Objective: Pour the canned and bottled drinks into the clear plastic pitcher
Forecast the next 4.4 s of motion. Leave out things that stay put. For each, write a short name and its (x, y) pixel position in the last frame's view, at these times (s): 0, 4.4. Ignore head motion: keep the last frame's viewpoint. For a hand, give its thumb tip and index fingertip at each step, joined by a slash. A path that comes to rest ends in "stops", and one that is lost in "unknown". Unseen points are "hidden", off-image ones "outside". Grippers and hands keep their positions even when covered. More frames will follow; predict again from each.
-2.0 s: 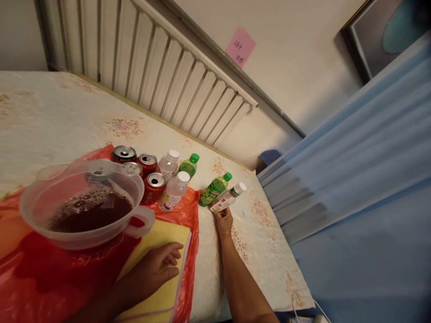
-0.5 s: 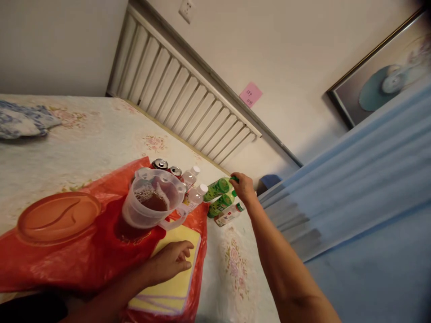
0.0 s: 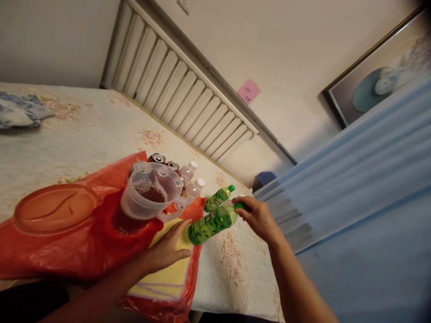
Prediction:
green plastic tea bottle: (212, 224) (186, 265)
green bottle cap: (238, 207) (170, 238)
clear plastic pitcher: (149, 196) (158, 191)
left hand: (186, 252)/(190, 222) (152, 302)/(177, 260)
right hand: (235, 207)/(231, 204) (194, 191)/(192, 208)

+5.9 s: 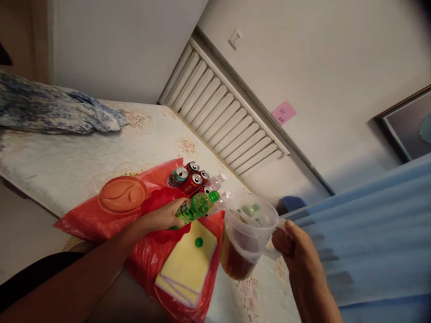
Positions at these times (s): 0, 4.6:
clear plastic pitcher: (246, 238) (249, 227)
right hand: (287, 220)/(291, 245) (276, 199)/(286, 219)

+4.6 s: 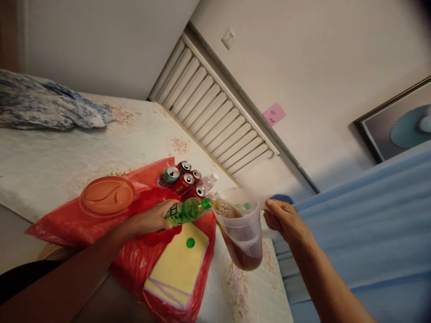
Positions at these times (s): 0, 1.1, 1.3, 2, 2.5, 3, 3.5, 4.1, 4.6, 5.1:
green plastic tea bottle: (187, 212) (187, 212) (187, 212) (187, 212) (186, 212) (178, 198) (169, 182) (145, 168) (130, 176) (161, 240)
clear plastic pitcher: (240, 227) (240, 227) (240, 227) (240, 227) (239, 227) (233, 228) (209, 202) (179, 197) stops
right hand: (266, 199)/(276, 217) (265, 199)/(275, 217) (265, 199)/(275, 217) (264, 199)/(274, 217) (263, 199)/(274, 216) (265, 207)/(271, 227) (250, 200)/(245, 214) (211, 204)/(206, 219) (203, 235)/(204, 232) (194, 248)/(193, 243)

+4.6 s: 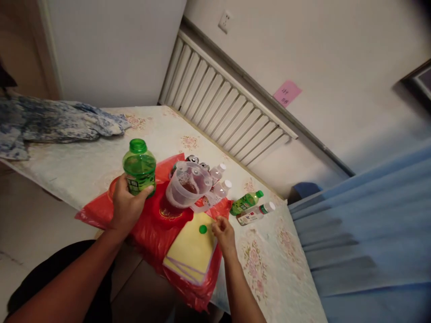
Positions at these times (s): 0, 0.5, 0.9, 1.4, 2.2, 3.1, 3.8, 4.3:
green plastic tea bottle: (139, 170) (169, 223) (205, 255) (219, 273) (225, 281) (223, 276) stops
green bottle cap: (203, 229) (207, 230) (239, 254) (270, 270) (277, 289) (266, 275) (268, 268) (267, 270)
left hand: (152, 185)/(140, 175) (176, 241)/(167, 220) (207, 283)/(199, 244) (218, 302)/(215, 260) (220, 307)/(220, 269) (216, 302)/(218, 264) stops
right hand: (213, 221)/(214, 219) (205, 233)/(205, 229) (237, 262)/(234, 247) (266, 275)/(267, 256) (274, 284)/(267, 276) (266, 269)/(258, 256) (267, 275)/(261, 253) (264, 274)/(260, 254)

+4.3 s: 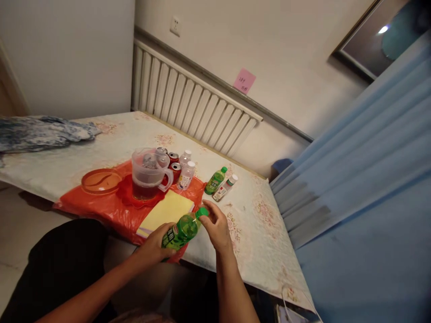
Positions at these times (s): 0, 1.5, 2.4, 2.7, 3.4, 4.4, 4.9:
green plastic tea bottle: (182, 231) (184, 229) (223, 216) (221, 209) (214, 199) stops
green bottle cap: (203, 213) (202, 212) (239, 202) (234, 196) (224, 186) stops
white-capped tea bottle with white label: (225, 188) (225, 188) (225, 188) (225, 188) (225, 188) (229, 184) (232, 193)
left hand: (173, 249)/(180, 227) (177, 247)/(182, 225) (174, 214)/(176, 212) stops
right hand: (199, 216)/(201, 206) (197, 225)/(203, 208) (222, 217)/(226, 214) (219, 209)/(223, 207) (212, 202)/(219, 195) (228, 180)/(230, 181) (236, 184)/(237, 186)

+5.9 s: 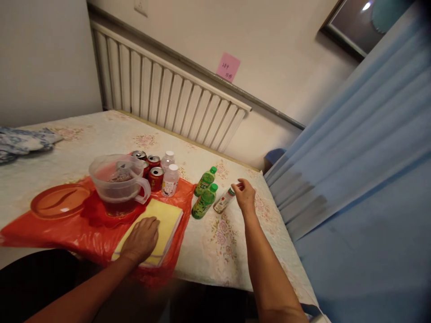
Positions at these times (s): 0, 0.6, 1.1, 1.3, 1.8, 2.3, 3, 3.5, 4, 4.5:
green plastic tea bottle: (204, 202) (205, 203) (213, 194) (213, 193) (215, 191) stops
green bottle cap: (214, 188) (217, 188) (223, 179) stops
right hand: (233, 184)/(237, 180) (216, 190)/(215, 189) (222, 182)/(221, 179) (223, 181)/(221, 178) (225, 179)/(221, 176) (224, 180)/(221, 175) (225, 180)/(220, 175) (224, 180)/(222, 171) (244, 194)/(246, 187) (220, 210)/(226, 206)

